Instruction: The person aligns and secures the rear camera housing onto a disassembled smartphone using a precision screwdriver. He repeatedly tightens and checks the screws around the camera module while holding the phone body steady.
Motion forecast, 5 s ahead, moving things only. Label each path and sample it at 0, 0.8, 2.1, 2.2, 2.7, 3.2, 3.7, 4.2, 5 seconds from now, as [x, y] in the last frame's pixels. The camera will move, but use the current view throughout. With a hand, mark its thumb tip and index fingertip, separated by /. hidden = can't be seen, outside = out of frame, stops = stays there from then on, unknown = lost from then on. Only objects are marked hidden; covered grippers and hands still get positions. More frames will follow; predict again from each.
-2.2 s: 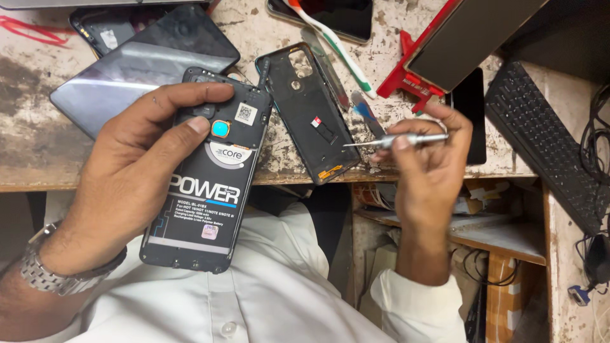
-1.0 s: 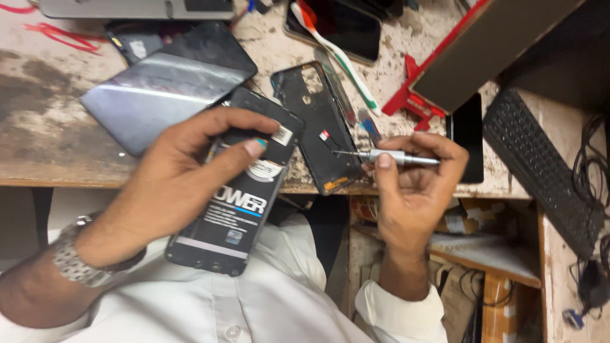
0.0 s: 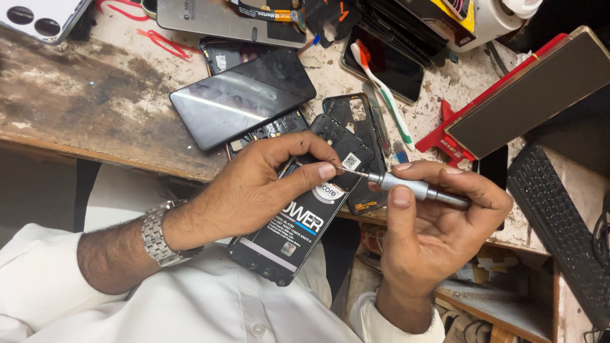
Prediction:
left hand: [331, 172]/[337, 170] [325, 171]/[332, 171] [324, 183]/[328, 181] [326, 186]/[329, 184] [321, 190]/[325, 183] [318, 191]/[322, 186] [320, 183]/[326, 176] [320, 179]/[324, 175] [301, 145]/[315, 156]
right hand: [402, 184]/[452, 181] [395, 194]/[446, 195] [387, 176]/[444, 180] [379, 172]/[435, 167] [350, 165]/[387, 153] [360, 163]/[379, 135] [356, 153]/[376, 126] [354, 155]/[363, 121] [376, 188]/[412, 176]

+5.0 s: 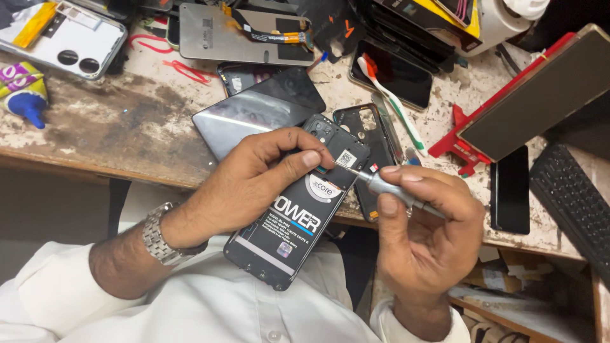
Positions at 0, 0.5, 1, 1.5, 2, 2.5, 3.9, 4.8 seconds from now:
left hand: [313, 156]/[327, 166] [315, 160]/[328, 168] [312, 162]/[323, 168] [305, 181]/[311, 186] [303, 188]/[310, 192] [276, 165]/[285, 174] [329, 190]/[332, 194] [332, 208]/[336, 207]
right hand: [386, 195]/[421, 181] [370, 192]/[402, 182] [396, 192]/[433, 181] [417, 177]/[445, 172] [412, 177]/[441, 172] [440, 176]/[475, 177] [426, 174]/[413, 149] [386, 182]/[385, 175]

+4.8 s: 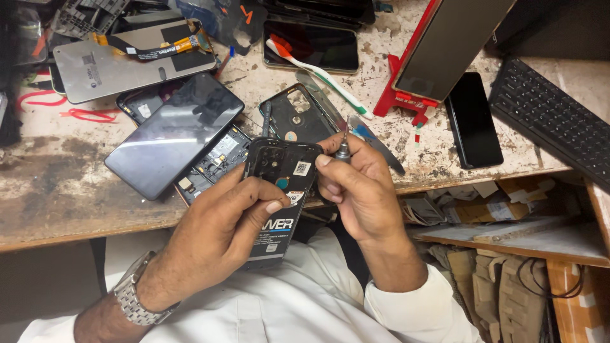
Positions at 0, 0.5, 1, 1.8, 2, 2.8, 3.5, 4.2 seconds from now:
left hand: [274, 208]/[278, 204] [268, 206]/[272, 203] [246, 181]/[253, 182] [250, 178]/[255, 178] [252, 174]/[260, 178] [254, 179]/[263, 186] [259, 186]/[260, 185] [262, 194]/[264, 193]
right hand: [325, 162]/[324, 154] [317, 156]/[319, 153] [338, 141]/[343, 94] [354, 157]/[356, 149] [351, 161]/[353, 151] [344, 163]/[342, 158] [338, 162]/[336, 153] [323, 163]/[317, 141]

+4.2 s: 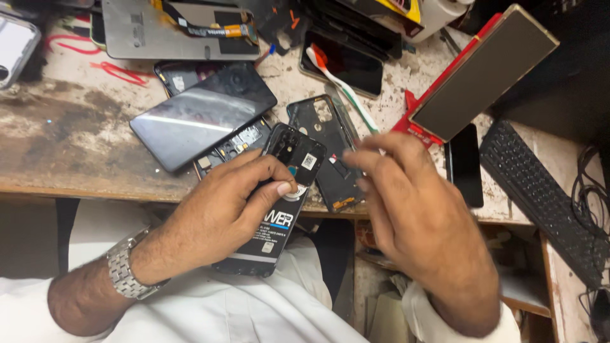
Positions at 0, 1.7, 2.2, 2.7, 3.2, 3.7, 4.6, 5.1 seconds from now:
left hand: [285, 188]/[284, 188] [281, 107]/[276, 109] [250, 136]/[256, 140] [242, 135]/[258, 141] [243, 138]/[263, 141] [246, 136]/[268, 141] [259, 187]/[235, 76] [262, 190]/[244, 82]

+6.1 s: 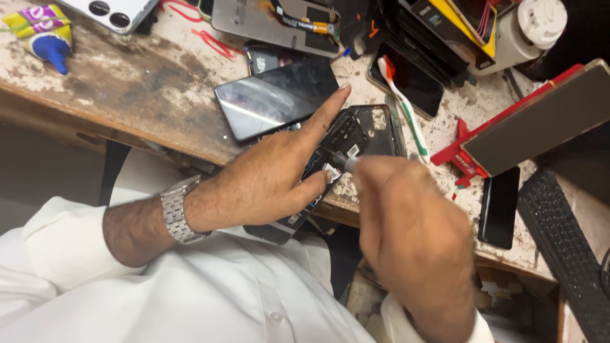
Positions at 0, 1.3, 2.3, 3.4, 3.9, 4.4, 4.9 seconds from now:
left hand: [322, 178]/[334, 82] [320, 173]/[328, 80] [319, 128]/[297, 38] [314, 150]/[312, 110] [324, 166]/[324, 126] [319, 168]/[317, 131] [312, 172]/[314, 135]
right hand: [355, 179]/[363, 157] [354, 176]/[361, 157] [369, 178]/[375, 160] [442, 202]/[416, 206] [434, 205]/[434, 200] [385, 189]/[398, 183] [381, 187]/[393, 181]

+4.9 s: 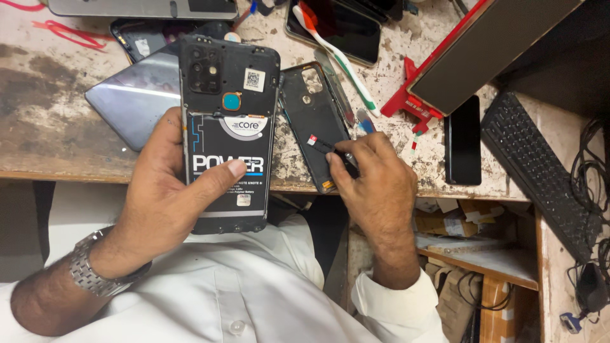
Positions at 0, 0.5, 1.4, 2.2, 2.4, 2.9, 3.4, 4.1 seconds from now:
small black SIM tray: [323, 146] [304, 117] stops
red and white microSD card: [313, 140] [298, 128] stops
left hand: [234, 167]/[225, 122] [231, 170]/[221, 123] [238, 161]/[204, 69] [261, 134]/[274, 120] [263, 138]/[272, 121] [258, 135]/[265, 129] [256, 136]/[264, 130] [209, 119]/[186, 25]
right hand: [329, 158]/[340, 148] [310, 137]/[326, 129] [374, 129]/[413, 99] [333, 141]/[378, 127] [328, 143]/[376, 125] [325, 149]/[371, 139] [314, 162]/[363, 149] [349, 170]/[393, 169]

